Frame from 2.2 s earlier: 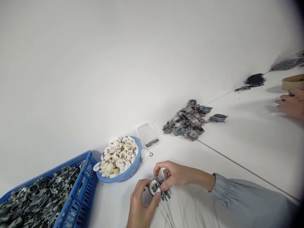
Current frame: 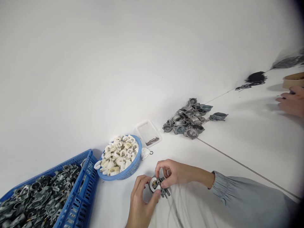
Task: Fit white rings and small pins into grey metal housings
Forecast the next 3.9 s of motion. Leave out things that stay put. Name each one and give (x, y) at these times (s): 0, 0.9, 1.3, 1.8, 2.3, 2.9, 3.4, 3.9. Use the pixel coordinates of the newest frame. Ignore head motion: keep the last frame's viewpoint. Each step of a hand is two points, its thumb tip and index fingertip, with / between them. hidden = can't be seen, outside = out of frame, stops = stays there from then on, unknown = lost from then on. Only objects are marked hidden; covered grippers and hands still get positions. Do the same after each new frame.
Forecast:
right hand: (162, 190)/(158, 179) (163, 189)/(157, 178) (163, 188)/(157, 177) (163, 188)/(158, 177) (163, 187)/(158, 178) (163, 189)/(158, 178) (163, 190)/(158, 178) (161, 193)/(154, 174)

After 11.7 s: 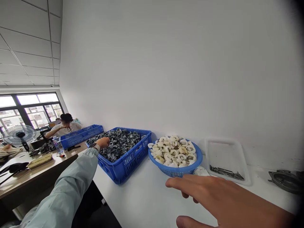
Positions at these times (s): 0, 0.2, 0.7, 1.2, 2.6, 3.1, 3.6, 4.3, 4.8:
grey metal housing: hidden hidden (154, 137) (183, 138) (198, 159) (176, 182) (178, 196) stops
left hand: (111, 146)/(111, 143) (119, 139)/(118, 136) (152, 132)/(153, 133) (178, 131)/(182, 134) (166, 160)/(169, 164) (169, 184)/(172, 184) (181, 201)/(177, 193) (178, 196)/(180, 187) (180, 202)/(183, 188)
right hand: (180, 220)/(168, 190) (178, 199)/(167, 176) (165, 152)/(167, 135) (180, 144)/(187, 117) (205, 166)/(191, 147) unknown

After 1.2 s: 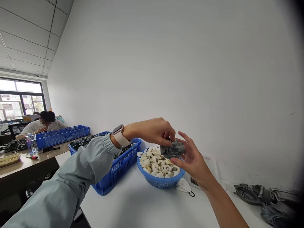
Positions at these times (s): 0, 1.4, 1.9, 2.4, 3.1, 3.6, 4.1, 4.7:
grey metal housing: (173, 149) (183, 171) (161, 192) (162, 207) (163, 203) (162, 205) stops
white plastic ring: hidden hidden hidden hidden hidden hidden (168, 190) outside
left hand: (170, 143)/(173, 146) (154, 170)/(157, 173) (154, 194)/(157, 194) (165, 212)/(161, 203) (162, 207)/(164, 198) (163, 213)/(166, 199) (163, 217)/(167, 199) (160, 207)/(150, 202)
right hand: (170, 155)/(177, 131) (188, 178)/(178, 159) unknown

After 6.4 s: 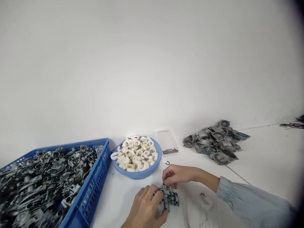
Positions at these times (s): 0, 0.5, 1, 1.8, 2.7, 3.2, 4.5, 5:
grey metal housing: (169, 196) (170, 197) (168, 208) (170, 208) (169, 209) (168, 208) stops
white plastic ring: (205, 201) (205, 201) (206, 199) (208, 197) (168, 204) stops
left hand: (160, 208)/(162, 200) (163, 209)/(163, 199) (166, 217)/(162, 199) (167, 216)/(161, 204) (168, 221)/(161, 199) (166, 218)/(161, 200) (167, 213)/(166, 199) (168, 214)/(166, 200)
right hand: (165, 187)/(165, 186) (164, 187)/(166, 190) (168, 202)/(174, 204) (220, 205)/(199, 197) (175, 213)/(168, 204) (174, 216)/(168, 205) (166, 153)/(168, 152) (168, 148)/(168, 148)

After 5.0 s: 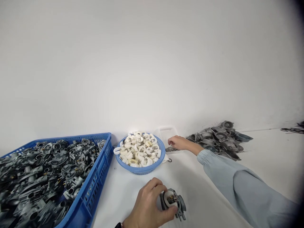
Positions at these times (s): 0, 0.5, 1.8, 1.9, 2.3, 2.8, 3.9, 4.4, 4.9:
left hand: (170, 209)/(170, 195) (170, 208)/(169, 195) (170, 205)/(169, 197) (172, 207)/(169, 196) (177, 214)/(168, 197) (177, 214)/(168, 199) (170, 204)/(169, 197) (169, 204)/(169, 197) (171, 202)/(171, 193)
right hand: (170, 146)/(170, 146) (173, 143)/(170, 145) (174, 186)/(174, 184) (173, 187)/(173, 187) (173, 187)/(174, 191) (173, 186)/(176, 193) (174, 187)/(173, 189) (170, 186)/(170, 189) (171, 186)/(169, 188)

